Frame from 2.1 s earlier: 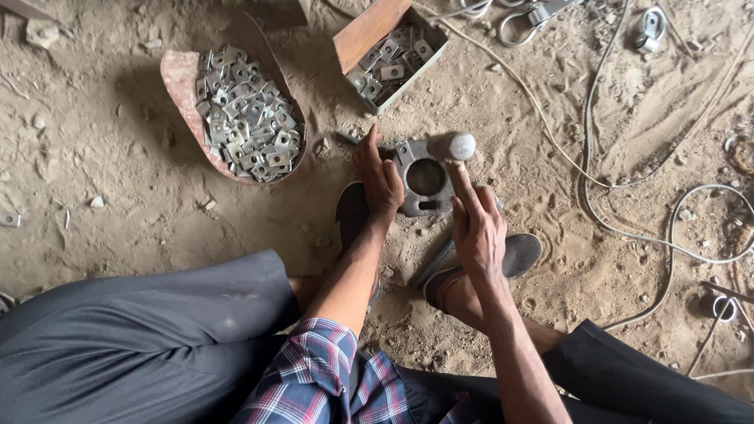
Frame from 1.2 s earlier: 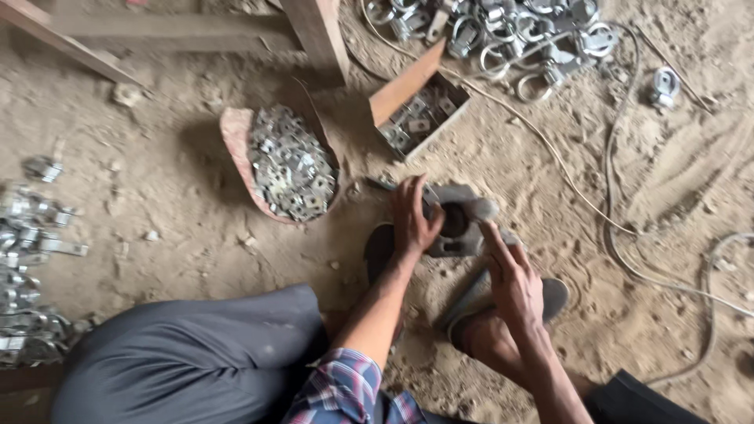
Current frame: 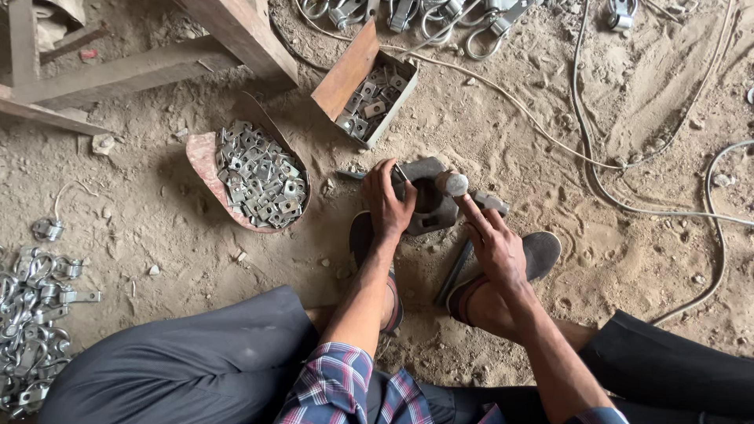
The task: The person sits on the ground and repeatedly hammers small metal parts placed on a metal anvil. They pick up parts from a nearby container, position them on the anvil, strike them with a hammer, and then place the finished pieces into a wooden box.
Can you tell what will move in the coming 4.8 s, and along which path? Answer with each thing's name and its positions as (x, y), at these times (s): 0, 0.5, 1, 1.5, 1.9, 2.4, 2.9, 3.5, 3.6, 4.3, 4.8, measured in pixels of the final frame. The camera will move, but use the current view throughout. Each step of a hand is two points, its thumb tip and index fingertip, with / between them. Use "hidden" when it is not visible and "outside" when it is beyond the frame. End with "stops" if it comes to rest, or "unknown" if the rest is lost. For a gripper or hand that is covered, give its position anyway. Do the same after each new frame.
hammer with wooden handle: (462, 198) (463, 198) (465, 204) (463, 197) (459, 195) (447, 175) (456, 186) stops
small metal plate with hole: (401, 173) (400, 171) (381, 147) (424, 173) (420, 171) (422, 172) (423, 170) (419, 171) (419, 173) (399, 177) (399, 176)
left hand: (407, 181)/(393, 158) (406, 179)/(390, 156) (391, 155)/(371, 134) (430, 188)/(426, 160) (429, 183)/(418, 155) (416, 173)/(410, 150) (432, 178)/(423, 162) (429, 183)/(415, 160) (427, 184)/(415, 154) (405, 184)/(390, 165) (386, 181)/(389, 168)
right hand: (466, 228)/(466, 194) (467, 226)/(465, 194) (471, 235)/(470, 201) (468, 229)/(468, 195) (467, 222)/(465, 192) (453, 207)/(450, 176) (463, 215)/(459, 186) (462, 216)/(461, 186) (462, 218)/(459, 188) (463, 218)/(465, 188) (460, 216)/(460, 185)

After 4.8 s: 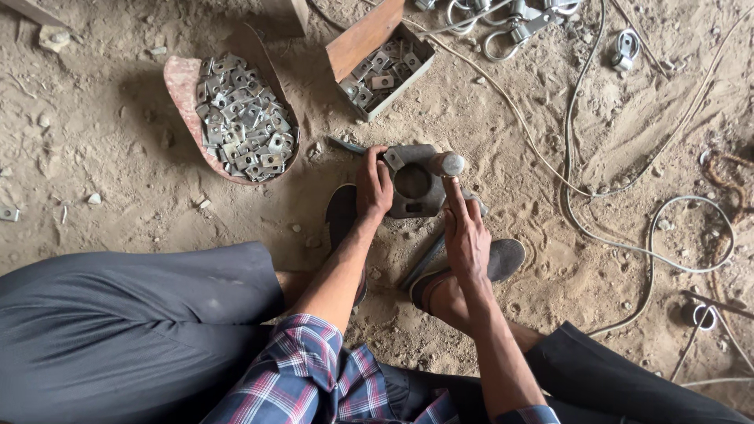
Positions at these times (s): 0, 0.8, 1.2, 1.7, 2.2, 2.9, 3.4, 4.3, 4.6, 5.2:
hammer with wooden handle: (451, 179) (401, 157) (410, 149) (406, 154) (407, 155) (424, 196) (429, 206) (429, 211) (430, 205) (450, 202)
small metal plate with hole: (392, 159) (396, 156) (397, 155) (385, 152) (381, 154) (375, 156) hidden hidden hidden hidden
small metal plate with hole: hidden hidden hidden hidden hidden hidden hidden hidden (292, 111) (396, 144)
left hand: (379, 161)/(384, 149) (369, 155)/(381, 138) (374, 161)/(383, 143) (375, 158)/(389, 142) (381, 164)/(391, 148) (383, 146)/(377, 142) (348, 115)/(339, 99) (267, 134)/(252, 131) (291, 113)/(287, 110) (398, 148)/(400, 142)
right hand: (449, 210)/(457, 179) (407, 188)/(403, 154) (417, 180)/(412, 148) (415, 190)/(411, 154) (413, 190)/(410, 155) (437, 224)/(431, 196) (438, 230)/(434, 202) (437, 237)/(439, 207) (437, 238)/(440, 203) (455, 239)/(462, 201)

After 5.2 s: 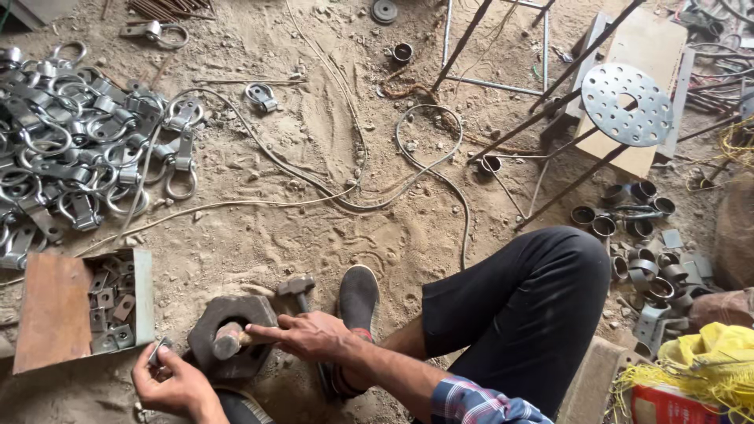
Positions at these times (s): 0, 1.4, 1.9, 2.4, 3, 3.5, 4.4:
hammer with wooden handle: (244, 337) (230, 349) (223, 345) (236, 338) (234, 334) (237, 317) (255, 309)
small metal plate with hole: (158, 351) (185, 358) (177, 352) (187, 337) stops
left hand: (165, 350)/(159, 346) (201, 349)/(173, 351) (191, 342)/(160, 347) (203, 332)/(166, 339) (201, 333)/(168, 333) stops
right hand: (283, 348)/(249, 326) (268, 357)/(235, 337) (263, 351)/(228, 334) (267, 349)/(238, 325) (266, 346)/(239, 320) (271, 332)/(238, 310) (289, 319)/(254, 301)

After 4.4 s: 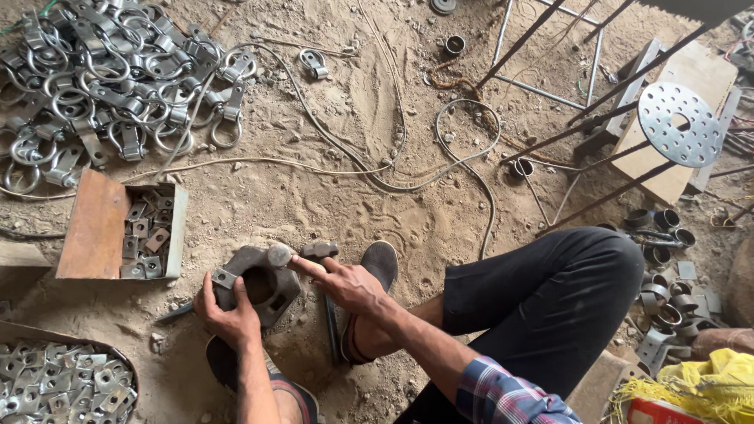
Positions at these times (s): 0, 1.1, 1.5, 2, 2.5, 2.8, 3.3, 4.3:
hammer with wooden handle: (293, 263) (303, 264) (309, 257) (310, 262) (296, 253) (273, 257) (244, 262) (261, 247)
left hand: (240, 277)/(210, 273) (248, 277)/(212, 271) (226, 292)/(207, 276) (239, 288)/(213, 275) (234, 286)/(198, 273) (227, 293)/(189, 275) (224, 293)/(184, 276) (223, 296)/(179, 285)
right hand: (322, 280)/(295, 254) (317, 284)/(314, 258) (324, 277)/(330, 260) (333, 282)/(339, 269) (319, 279)/(316, 245) (304, 279)/(283, 250) (276, 278)/(249, 253) (294, 273)/(270, 245)

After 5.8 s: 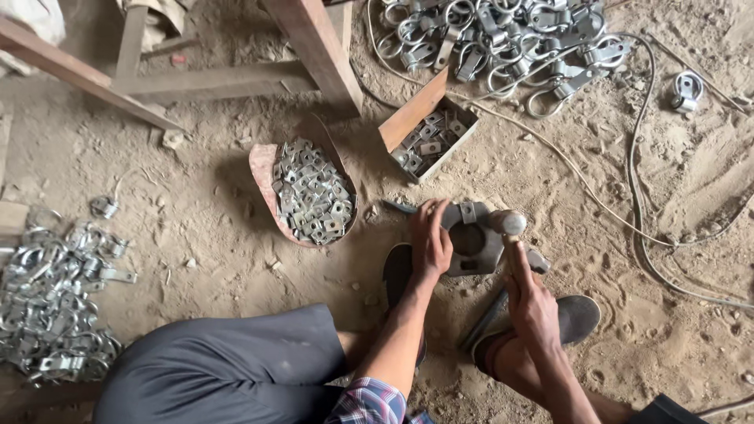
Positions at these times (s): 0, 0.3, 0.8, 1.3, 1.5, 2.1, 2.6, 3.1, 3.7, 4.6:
hammer with wooden handle: (511, 239) (516, 241) (516, 241) (518, 237) (515, 238) (514, 237) (518, 237) (524, 243) (527, 245) (517, 233)
left hand: (441, 226)/(448, 198) (473, 229)/(474, 209) (474, 223)/(469, 202) (474, 221)/(468, 207) (473, 221)/(467, 207) (472, 222)/(466, 200) (469, 222)/(468, 195) (478, 225)/(473, 192) (482, 227)/(478, 193) (452, 222)/(446, 192)
right hand: (507, 276)/(522, 242) (512, 276)/(525, 243) (514, 278)/(528, 245) (515, 275)/(529, 241) (509, 272)/(526, 240) (510, 273)/(525, 242) (516, 275)/(529, 241) (522, 280)/(535, 246) (523, 281)/(536, 249) (515, 274)/(528, 240)

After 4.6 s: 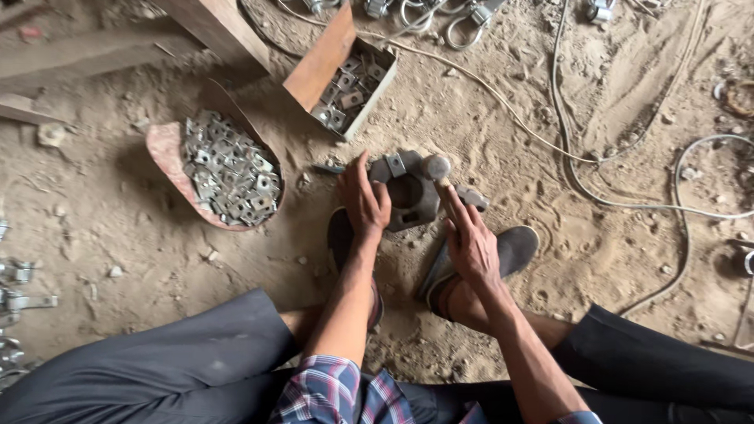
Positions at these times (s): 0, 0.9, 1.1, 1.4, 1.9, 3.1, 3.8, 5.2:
hammer with wooden handle: (442, 183) (404, 170) (429, 177) (445, 184) (443, 175) (410, 176) (408, 166) (436, 202)
left hand: (377, 183)/(364, 152) (376, 183)/(363, 152) (391, 178)/(370, 154) (399, 181)/(386, 155) (378, 185)/(355, 153) (374, 177)/(353, 149) (373, 183)/(369, 155) (395, 177)/(386, 158)
right hand: (447, 225)/(453, 188) (416, 213)/(415, 176) (434, 213)/(441, 181) (445, 221)/(454, 189) (443, 214)/(454, 180) (421, 215)/(421, 179) (415, 210)/(418, 173) (439, 239)/(453, 206)

